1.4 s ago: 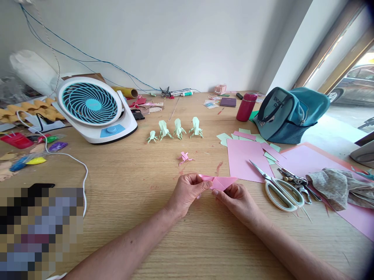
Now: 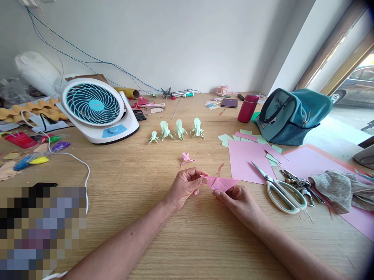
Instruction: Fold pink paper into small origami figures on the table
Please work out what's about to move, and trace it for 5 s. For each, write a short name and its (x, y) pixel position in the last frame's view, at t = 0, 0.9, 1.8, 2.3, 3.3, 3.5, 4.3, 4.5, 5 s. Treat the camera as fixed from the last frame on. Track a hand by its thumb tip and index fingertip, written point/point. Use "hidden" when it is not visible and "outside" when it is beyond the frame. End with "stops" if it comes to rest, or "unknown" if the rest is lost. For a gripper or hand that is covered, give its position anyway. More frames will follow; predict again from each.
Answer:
folded pink paper triangle: (221, 184) (222, 180) (222, 180) (221, 181) (221, 181) (221, 181) (211, 174) (216, 181) (217, 188)
left hand: (211, 180)/(208, 179) (211, 181)/(208, 179) (209, 177)/(206, 182) (215, 185)/(211, 185) (210, 174)/(211, 190) (204, 171)/(210, 191) (211, 178)/(204, 184) (215, 185)/(209, 189) (216, 186)/(209, 190)
right hand: (214, 192)/(219, 202) (217, 186)/(217, 199) (216, 186)/(218, 198) (215, 187)/(218, 199) (216, 188)/(219, 200) (216, 188)/(219, 200) (216, 186)/(219, 196) (216, 187)/(216, 189) (212, 193)/(219, 203)

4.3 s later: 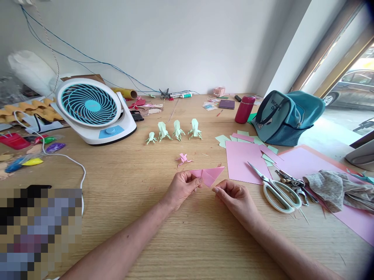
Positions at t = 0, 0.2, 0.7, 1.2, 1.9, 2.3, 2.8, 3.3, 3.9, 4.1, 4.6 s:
folded pink paper triangle: (209, 175) (213, 182) (214, 188) (209, 187) (206, 178) (214, 181) (208, 176) (208, 182) (215, 197) stops
left hand: (208, 179)/(202, 185) (212, 185)/(206, 190) (213, 187)/(206, 191) (209, 181)/(204, 187) (212, 186)/(207, 187) (211, 185)/(207, 180) (204, 175)/(200, 173) (206, 176)/(203, 178) (216, 186)/(210, 192) (213, 187)/(210, 193) (214, 188)/(214, 193)
right hand: (213, 187)/(216, 196) (213, 187)/(213, 189) (209, 194)/(216, 203) (215, 186)/(221, 197) (213, 187)/(219, 197) (210, 193)/(221, 202) (209, 194)/(219, 206) (216, 184)/(216, 196) (214, 188)/(216, 194) (214, 188)/(216, 193) (217, 186)/(220, 193)

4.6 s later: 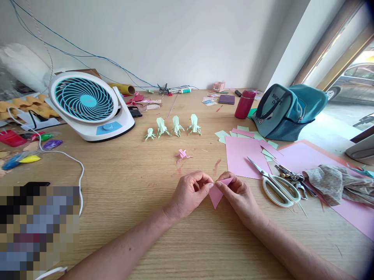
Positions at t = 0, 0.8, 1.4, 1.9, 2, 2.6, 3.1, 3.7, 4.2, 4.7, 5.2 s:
folded pink paper triangle: (216, 194) (213, 194) (212, 188) (206, 184) (209, 180) (216, 185) (217, 180) (220, 179) (210, 181) (208, 191) (207, 196)
left hand: (213, 183)/(213, 188) (210, 182)/(209, 189) (209, 177)/(206, 182) (205, 171)/(202, 179) (207, 173)/(204, 182) (209, 182)/(205, 189) (207, 177)/(205, 181) (214, 189)/(213, 191) (208, 176)/(206, 178) (205, 177)/(207, 169) (201, 180)/(203, 179)
right hand: (216, 181)/(219, 188) (214, 182)/(215, 187) (224, 175)/(213, 176) (217, 177)/(220, 195) (222, 175)/(218, 189) (220, 177)/(219, 182) (225, 176)/(224, 177) (227, 177)/(226, 178) (216, 186)/(214, 184) (213, 190)/(206, 179) (212, 196)/(209, 195)

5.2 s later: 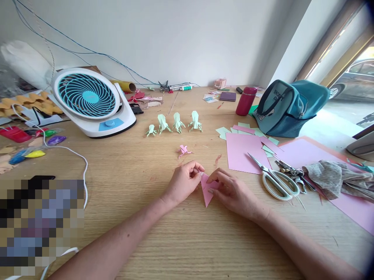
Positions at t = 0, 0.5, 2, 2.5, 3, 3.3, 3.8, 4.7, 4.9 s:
folded pink paper triangle: (207, 190) (207, 215) (216, 232) (215, 237) (216, 237) (216, 236) (216, 234) stops
left hand: (202, 174)/(204, 174) (197, 194)/(200, 195) (222, 243)/(220, 228) (220, 230)/(218, 226) (217, 228)/(213, 224) (218, 230)/(211, 223) (209, 220)/(203, 218) (203, 219)/(197, 221) (203, 218)/(197, 221)
right hand: (212, 189)/(210, 188) (213, 207)/(204, 205) unknown

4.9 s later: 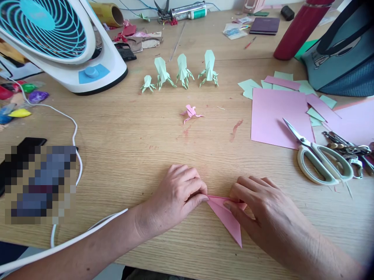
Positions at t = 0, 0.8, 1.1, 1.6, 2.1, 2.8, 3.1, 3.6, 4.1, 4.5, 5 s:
left hand: (210, 196)/(203, 198) (206, 191)/(203, 197) (206, 192)/(203, 196) (205, 192)/(202, 196) (200, 189)/(199, 194) (195, 207)/(209, 194) (201, 219)/(217, 201) (206, 234)/(222, 210) (226, 251)/(223, 208) (228, 251)/(224, 207) (228, 260)/(225, 207)
right hand: (230, 199)/(238, 210) (231, 197)/(238, 210) (232, 197)/(236, 208) (230, 197)/(237, 208) (231, 198)/(238, 207) (231, 197)/(238, 205) (229, 197)/(236, 204) (237, 197)/(236, 204) (240, 198)/(237, 203) (246, 197)/(244, 204) (243, 241)/(226, 212)

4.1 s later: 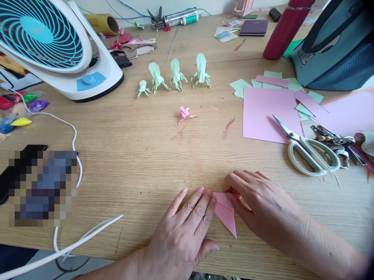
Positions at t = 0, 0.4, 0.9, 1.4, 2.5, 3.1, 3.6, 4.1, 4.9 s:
folded pink paper triangle: (225, 209) (226, 209) (227, 205) (226, 205) (225, 205) (224, 205) (220, 141) (195, 93) (219, 134)
left hand: (221, 243)/(218, 202) (222, 243)/(219, 202) (222, 251)/(219, 202) (221, 252)/(218, 200) (221, 245)/(220, 202) (214, 199)/(211, 199) (212, 146)/(213, 144) (193, 94)/(193, 94) (216, 137)/(214, 140)
right hand: (233, 192)/(230, 198) (239, 191)/(237, 198) (235, 232)/(220, 206) (238, 233)/(227, 215) (232, 228)/(231, 222) (234, 221)/(225, 209) (260, 204)/(254, 201) (235, 147)/(232, 147) (223, 135)/(226, 141)

